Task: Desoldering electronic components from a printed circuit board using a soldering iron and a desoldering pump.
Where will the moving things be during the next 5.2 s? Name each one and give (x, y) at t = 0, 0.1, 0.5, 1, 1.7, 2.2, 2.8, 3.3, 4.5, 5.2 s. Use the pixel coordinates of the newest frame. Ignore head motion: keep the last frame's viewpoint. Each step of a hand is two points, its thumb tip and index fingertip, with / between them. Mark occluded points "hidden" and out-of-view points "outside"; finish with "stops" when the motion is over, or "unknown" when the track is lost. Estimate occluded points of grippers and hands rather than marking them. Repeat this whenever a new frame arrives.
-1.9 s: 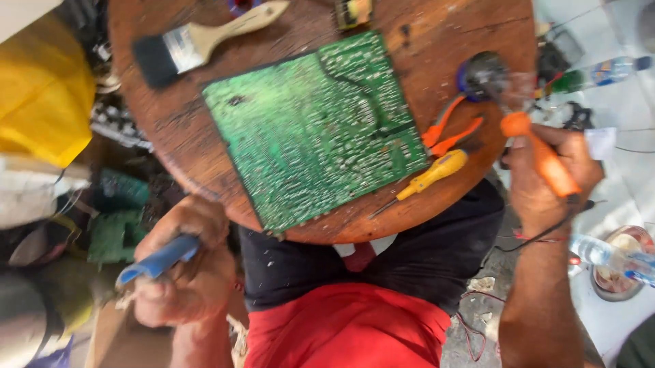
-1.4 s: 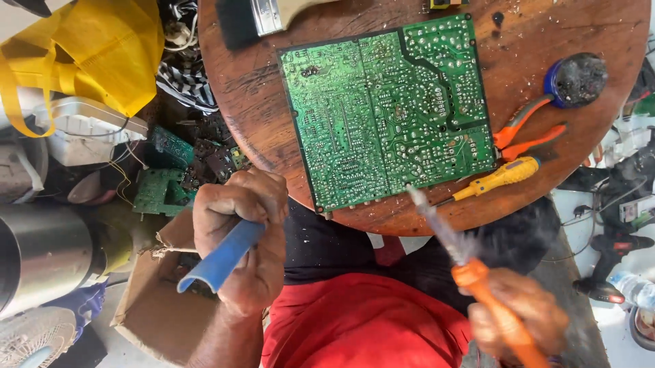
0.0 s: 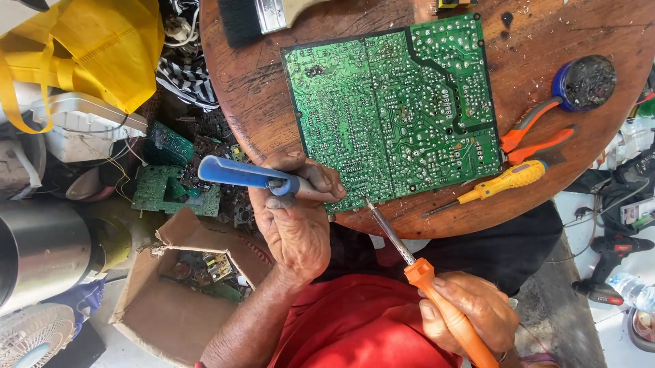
orange-handled soldering iron: (421, 274) (424, 272) (433, 264) (433, 265) (428, 268) (430, 266) (426, 271) (425, 270) (470, 290) (456, 262)
blue and silver desoldering pump: (268, 180) (268, 179) (266, 171) (273, 168) (291, 157) (291, 158) (292, 158) (294, 157) (317, 169) (251, 236)
left hand: (273, 203)/(296, 163) (274, 202)/(296, 163) (282, 201)/(295, 153) (290, 192)/(298, 151) (314, 181)/(317, 141) (315, 181)/(317, 139) (316, 182)/(318, 140) (318, 181)/(321, 140) (340, 187)/(340, 156) (311, 216)/(284, 204)
right hand: (427, 297)/(437, 282) (431, 297)/(438, 279) (446, 289)/(452, 269) (444, 290)/(452, 271) (437, 293)/(446, 277) (439, 292)/(448, 274) (433, 296)/(445, 279) (432, 293)/(444, 278) (474, 326)/(488, 299) (451, 290)/(471, 276)

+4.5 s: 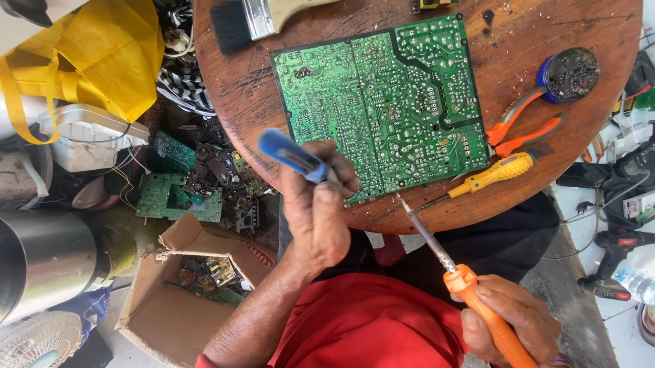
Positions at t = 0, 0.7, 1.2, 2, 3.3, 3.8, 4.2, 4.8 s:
orange-handled soldering iron: (462, 281) (448, 253) (443, 181) (429, 277) (423, 280) (427, 277) stops
blue and silver desoldering pump: (305, 164) (242, 229) (324, 215) (240, 199) (277, 160) stops
left hand: (328, 181)/(327, 150) (300, 209)/(274, 198) (340, 206)/(328, 174) (250, 222)/(286, 177) (290, 177)/(317, 149) (295, 179)/(317, 148) (304, 183)/(314, 145) (311, 181)/(304, 141)
right hand: (466, 316)/(479, 289) (443, 281)/(461, 266) (427, 220)/(448, 192) (432, 302)/(443, 289) (427, 309)/(435, 290) (434, 304)/(441, 286) (435, 305)/(442, 286) (430, 301)/(442, 282)

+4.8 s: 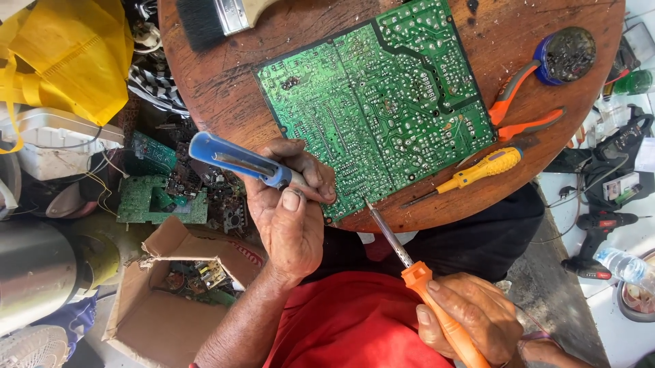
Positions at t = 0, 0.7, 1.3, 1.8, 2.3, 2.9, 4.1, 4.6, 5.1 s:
orange-handled soldering iron: (417, 277) (417, 280) (429, 272) (429, 271) (427, 272) (454, 289) (442, 275) (438, 277) (425, 273)
blue and silver desoldering pump: (262, 169) (262, 167) (281, 155) (298, 153) (326, 160) (306, 164) (157, 200) (161, 201) (218, 186)
left hand: (295, 191)/(285, 148) (296, 191)/(291, 146) (307, 178)/(307, 135) (323, 175)/(324, 136) (345, 180)/(348, 146) (320, 194)/(331, 153) (43, 251)/(217, 215) (128, 210)/(184, 180) (219, 193)/(233, 166)
right hand: (423, 304)/(434, 284) (421, 306)/(430, 289) (437, 298)/(443, 278) (440, 296)/(444, 277) (438, 298)/(442, 280) (464, 319)/(474, 297) (449, 306)/(460, 285) (445, 306)/(456, 286) (432, 300)/(444, 280)

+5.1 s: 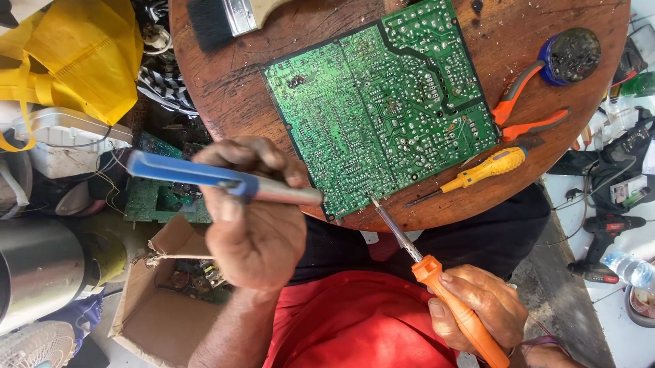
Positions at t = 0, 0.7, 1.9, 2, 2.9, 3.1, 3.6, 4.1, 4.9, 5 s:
blue and silver desoldering pump: (225, 181) (267, 159) (299, 148) (299, 148) (290, 152) (291, 153) (291, 151) (292, 149) (286, 150) (287, 150)
left hand: (227, 187)/(240, 162) (270, 180)/(283, 140) (323, 176)/(322, 128) (323, 175)/(322, 128) (313, 177)/(314, 133) stops

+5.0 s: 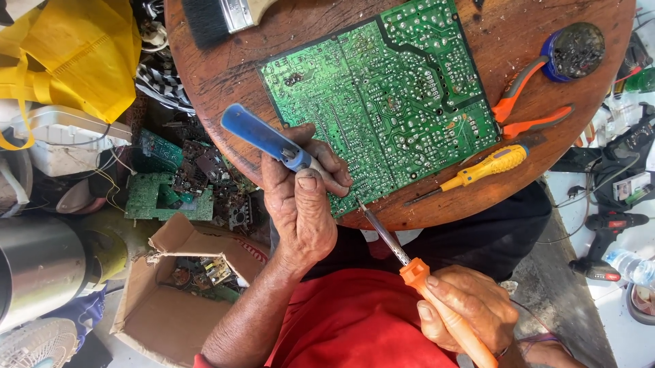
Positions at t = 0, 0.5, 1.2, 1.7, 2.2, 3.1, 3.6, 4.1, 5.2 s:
orange-handled soldering iron: (416, 273) (416, 274) (416, 274) (416, 274) (431, 279) (415, 273) stops
blue and silver desoldering pump: (283, 149) (285, 150) (290, 150) (315, 154) (235, 189) (246, 179) (264, 169) (269, 175) (300, 173)
left hand: (307, 176)/(309, 132) (309, 174)/(312, 134) (314, 175)/(317, 131) (334, 179)/(338, 145) (226, 231)/(282, 188) (255, 190)/(286, 175) (281, 185)/(300, 161) (288, 195)/(306, 187) (301, 206)/(318, 165)
right hand: (424, 300)/(432, 280) (427, 299)/(433, 282) (426, 299)/(432, 280) (424, 300)/(433, 282) (441, 304)/(449, 290) (426, 294)/(433, 280) stops

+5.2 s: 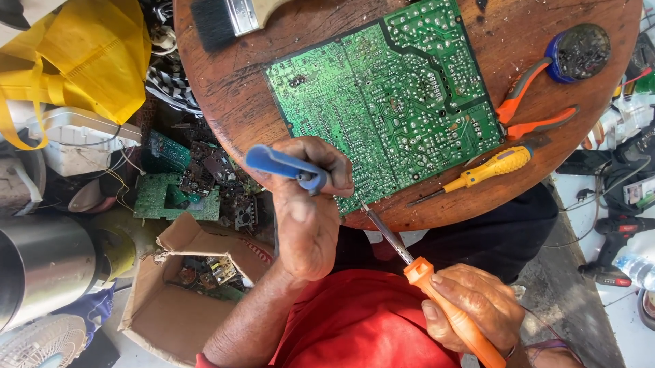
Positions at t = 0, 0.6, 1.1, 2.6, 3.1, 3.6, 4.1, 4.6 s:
orange-handled soldering iron: (420, 273) (419, 272) (418, 273) (415, 272) (429, 261) (434, 255) (431, 259) (469, 271)
blue and silver desoldering pump: (301, 172) (310, 155) (324, 155) (217, 199) (234, 185) (279, 160) (304, 155) (323, 164)
left hand: (302, 203)/(319, 164) (338, 184)/(333, 134) (351, 182)/(349, 144) (201, 217)/(244, 189) (235, 200)/(259, 169) (294, 181)/(305, 149) (326, 176)/(331, 146) (341, 182)/(346, 159)
right hand: (429, 295)/(438, 278) (429, 297)/(437, 279) (427, 296)/(435, 278) (425, 296)/(433, 278) (445, 287)/(444, 261) (456, 278)/(453, 254) (450, 282)/(450, 258) (488, 300)/(490, 272)

